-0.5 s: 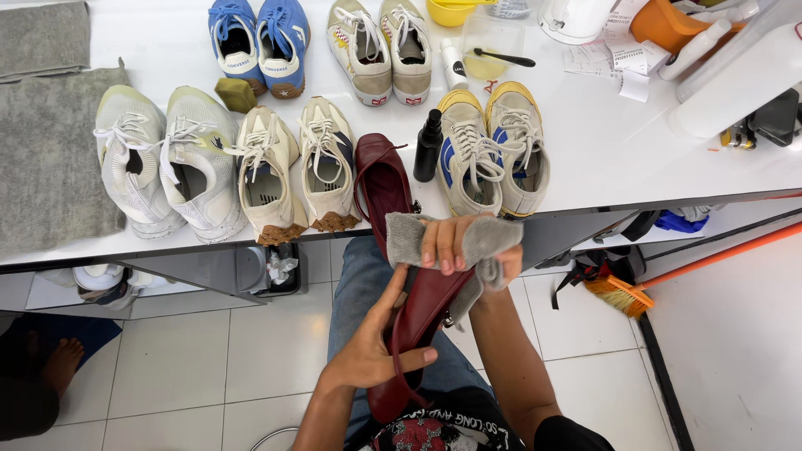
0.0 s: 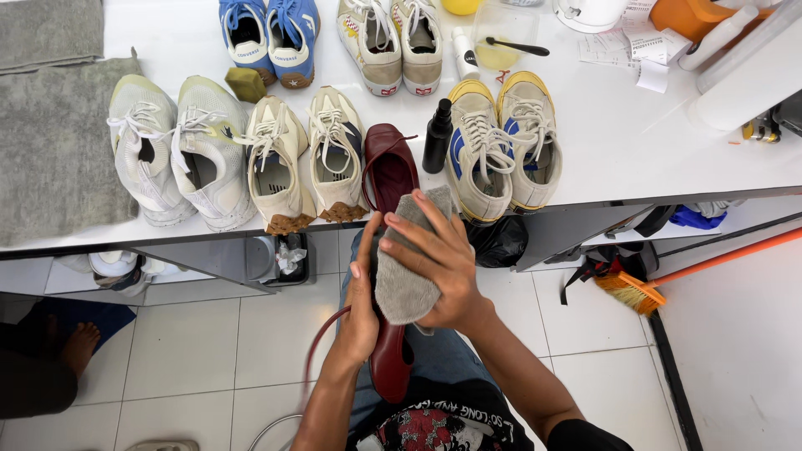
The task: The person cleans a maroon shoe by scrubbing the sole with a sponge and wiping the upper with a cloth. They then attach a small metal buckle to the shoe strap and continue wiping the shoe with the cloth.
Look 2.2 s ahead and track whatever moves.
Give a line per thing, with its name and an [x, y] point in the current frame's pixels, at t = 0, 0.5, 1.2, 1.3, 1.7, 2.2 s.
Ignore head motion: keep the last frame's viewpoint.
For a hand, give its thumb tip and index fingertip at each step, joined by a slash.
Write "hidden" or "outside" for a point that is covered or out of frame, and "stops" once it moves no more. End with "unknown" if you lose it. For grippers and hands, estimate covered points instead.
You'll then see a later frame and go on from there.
maroon flat shoe with strap: [391, 336] [357, 268] [316, 219] [302, 221] [248, 229] [336, 217]
grey cleaning cloth: [409, 266] [464, 315] [481, 279] [484, 273] [462, 201] [379, 266]
left hand: [353, 267]/[376, 219] [314, 254]/[298, 204] [342, 233]/[194, 227] [332, 230]/[169, 232] [237, 250]/[142, 246] [286, 232]/[256, 214]
right hand: [385, 318]/[381, 253] [468, 327]/[458, 315] [539, 255]/[543, 252] [550, 258]/[567, 243] [503, 189]/[519, 170] [421, 257]/[410, 214]

